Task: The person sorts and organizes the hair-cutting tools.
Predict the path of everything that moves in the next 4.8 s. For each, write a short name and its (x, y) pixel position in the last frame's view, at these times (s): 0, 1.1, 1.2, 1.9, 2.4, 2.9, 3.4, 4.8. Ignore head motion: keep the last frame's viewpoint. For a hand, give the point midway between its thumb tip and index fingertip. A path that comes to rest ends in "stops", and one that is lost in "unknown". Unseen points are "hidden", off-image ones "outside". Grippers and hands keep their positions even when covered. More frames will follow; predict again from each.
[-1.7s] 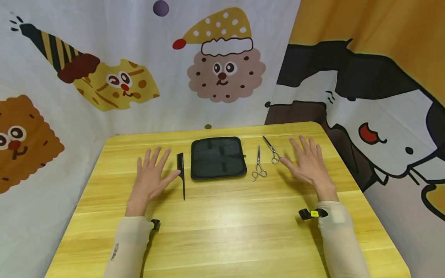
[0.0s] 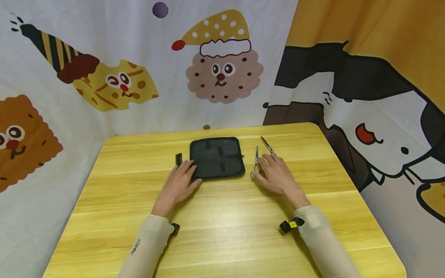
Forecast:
silver straight-blade hair scissors: (257, 162) (256, 162) (256, 162) (258, 162) (258, 162) (258, 162) (258, 162) (241, 155)
right hand: (257, 167) (256, 170) (256, 170) (261, 170) (264, 172) (265, 173) (266, 174) (246, 162)

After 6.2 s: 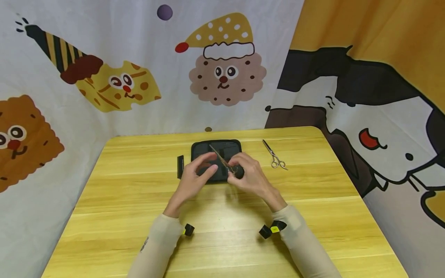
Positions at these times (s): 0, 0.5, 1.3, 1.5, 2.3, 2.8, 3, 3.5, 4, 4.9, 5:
silver straight-blade hair scissors: (224, 162) (222, 165) (218, 165) (218, 165) (216, 163) (213, 162) (212, 163) (214, 165) (219, 169) (220, 174) (220, 174)
left hand: (217, 161) (221, 164) (221, 168) (221, 168) (219, 165) (217, 164) (216, 164) (217, 167) (219, 171) (221, 176) (221, 176)
right hand: (230, 170) (228, 173) (227, 174) (226, 173) (225, 168) (229, 163) (232, 161) (233, 158) (231, 162) (227, 175) (227, 175)

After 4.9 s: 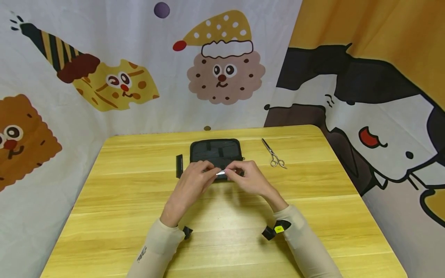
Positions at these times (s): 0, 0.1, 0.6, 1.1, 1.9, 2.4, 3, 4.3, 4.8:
silver straight-blade hair scissors: (219, 174) (219, 174) (220, 171) (219, 168) (220, 166) (220, 167) (219, 169) (208, 165) (202, 163)
left hand: (220, 175) (220, 175) (220, 172) (219, 167) (215, 168) (214, 171) (213, 173) (202, 169) (197, 167)
right hand: (226, 174) (226, 174) (227, 172) (232, 169) (237, 164) (237, 166) (235, 167) (237, 162) (238, 164)

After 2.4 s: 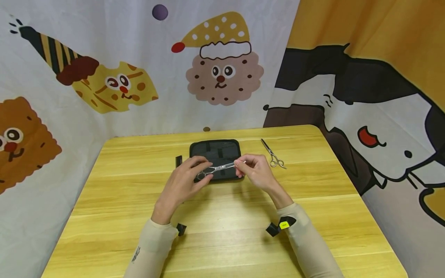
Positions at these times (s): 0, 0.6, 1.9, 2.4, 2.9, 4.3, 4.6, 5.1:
silver straight-blade hair scissors: (219, 168) (218, 170) (207, 166) (201, 164) (197, 162) (187, 152) stops
left hand: (213, 172) (212, 174) (202, 170) (197, 168) (193, 166) (180, 155) stops

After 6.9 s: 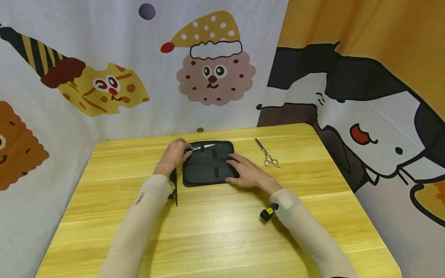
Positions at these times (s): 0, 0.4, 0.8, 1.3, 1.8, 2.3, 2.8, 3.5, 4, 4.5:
silver straight-blade hair scissors: (197, 148) (199, 148) (203, 147) stops
left hand: (192, 150) (194, 149) (198, 149) (201, 149) (202, 149) (202, 148) (203, 146) (197, 157) (196, 172) (195, 176)

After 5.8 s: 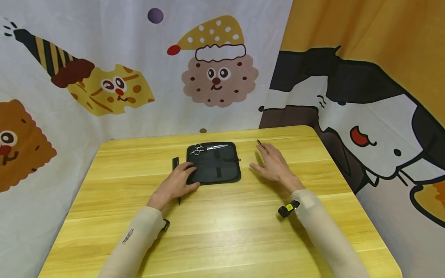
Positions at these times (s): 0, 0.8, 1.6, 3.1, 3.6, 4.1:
silver toothed thinning scissors: (260, 143) (266, 153) (267, 156) (268, 157) (255, 154) (237, 158)
right hand: (256, 155) (268, 157) (273, 160) (271, 160) (259, 159) (242, 165)

